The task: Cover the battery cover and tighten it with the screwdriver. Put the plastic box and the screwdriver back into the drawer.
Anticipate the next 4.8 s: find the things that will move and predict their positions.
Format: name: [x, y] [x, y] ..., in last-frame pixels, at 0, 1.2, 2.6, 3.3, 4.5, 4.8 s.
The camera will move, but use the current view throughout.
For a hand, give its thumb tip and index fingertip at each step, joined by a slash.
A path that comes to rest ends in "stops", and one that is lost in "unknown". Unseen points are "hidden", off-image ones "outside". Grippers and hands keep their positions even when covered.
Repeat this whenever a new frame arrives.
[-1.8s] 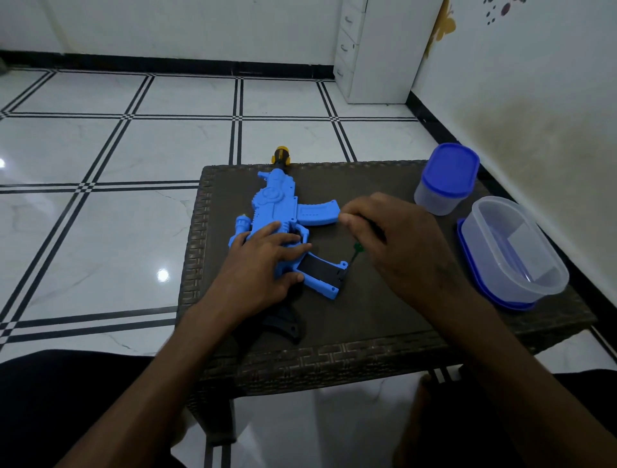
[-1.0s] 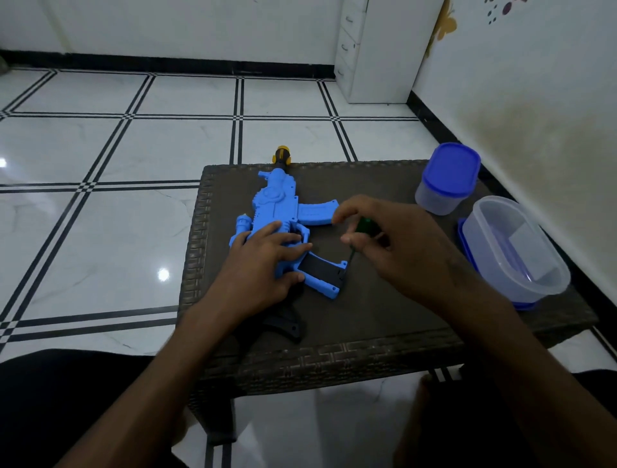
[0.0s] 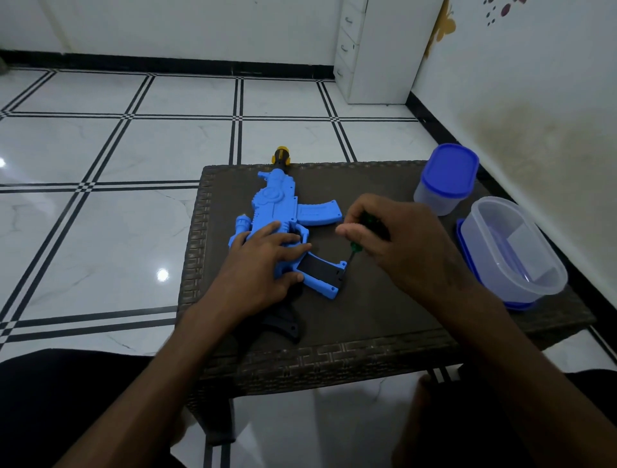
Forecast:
green-handled screwdriver: [356, 246] [352, 243] [343, 230] [372, 237] [429, 258] [433, 272]
blue toy gun: [274, 236] [274, 236] [274, 236] [274, 236] [315, 227] [311, 226]
left hand: [304, 271]/[312, 237] [304, 272]/[311, 238] [305, 271]/[317, 235] [302, 273]/[282, 217] [321, 257]/[336, 207] [392, 227]/[409, 211]
right hand: [340, 222]/[349, 228] [349, 226]/[329, 206] [337, 227]/[340, 234] [343, 238]/[379, 221] [420, 256]/[424, 246] [516, 213]/[534, 200]

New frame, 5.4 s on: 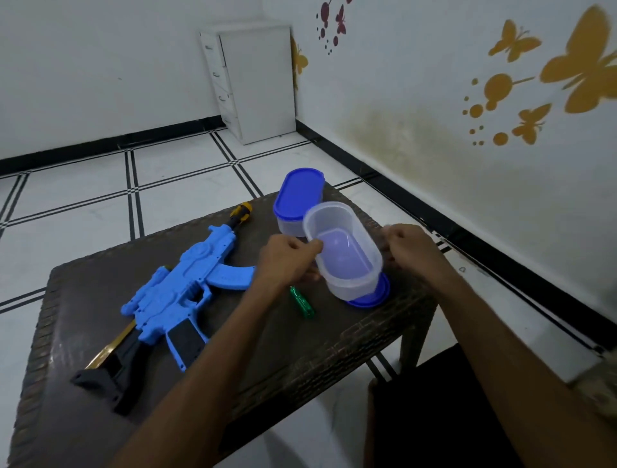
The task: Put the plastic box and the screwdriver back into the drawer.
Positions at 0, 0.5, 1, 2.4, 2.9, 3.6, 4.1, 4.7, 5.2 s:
green-handled screwdriver: [296, 294] [296, 294] [296, 294] [282, 276] [266, 285] [177, 193] [48, 179] outside outside
clear oval plastic box: [342, 253] [315, 266] [350, 271] [351, 274] [352, 279] [226, 196] [134, 200] outside outside
blue oval lid: [359, 274] [362, 254] [359, 238] [352, 257] [354, 265] [219, 185] [114, 173] outside outside
plastic box with blue lid: [299, 199] [299, 199] [299, 199] [299, 199] [299, 199] [298, 197] [270, 203] outside outside
left hand: [320, 243]/[318, 258] [292, 259]/[289, 271] [329, 252]/[327, 261] [312, 288]/[293, 277] [268, 295]/[279, 290] [216, 174]/[213, 198] [98, 152]/[93, 196] outside outside
right hand: [381, 223]/[374, 242] [361, 260]/[371, 248] [343, 260]/[354, 231] [361, 258]/[375, 257] [358, 269]/[374, 283] [291, 181]/[326, 189] [259, 202]/[291, 200] outside outside

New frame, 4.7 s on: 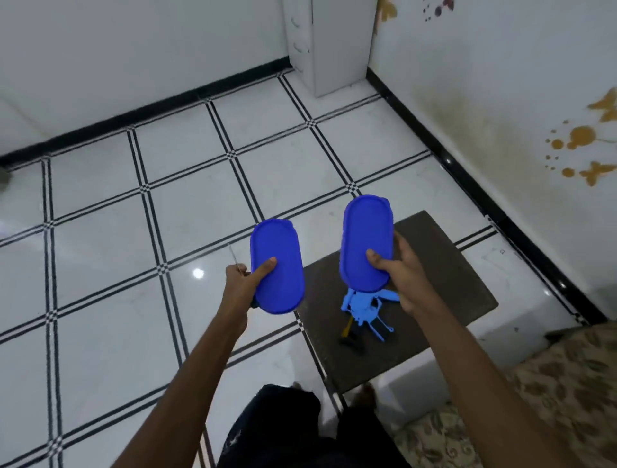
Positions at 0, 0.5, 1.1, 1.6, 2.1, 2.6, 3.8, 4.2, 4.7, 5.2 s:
green-handled screwdriver: [242, 274] [118, 202] [83, 63] outside outside outside outside outside [269, 15] [271, 16]
clear oval plastic box: [277, 268] [142, 194] [103, 55] outside outside outside outside outside [273, 21] [276, 25]
blue oval lid: [277, 265] [142, 192] [103, 53] outside outside outside outside outside [274, 21] [277, 24]
plastic box with blue lid: [366, 243] [237, 175] [192, 62] outside outside [273, 26] [238, 25] [260, 5] [282, 31] [277, 17]
white cabinet drawer: [297, 23] [297, 23] [297, 23] [297, 23] [297, 23] [295, 24] [272, 32] [270, 17] stops
left hand: [276, 258]/[254, 272] [149, 190]/[141, 207] [110, 54]/[112, 77] outside outside outside outside outside/[256, 3] [275, 25]/[272, 24] [278, 22]/[274, 26]
right hand: [368, 251]/[381, 230] [232, 179]/[254, 165] [186, 58]/[208, 54] outside outside [271, 26]/[291, 18] [235, 21]/[250, 34] [260, 5]/[267, 11] [281, 35]/[288, 37] [251, 20]/[255, 20]

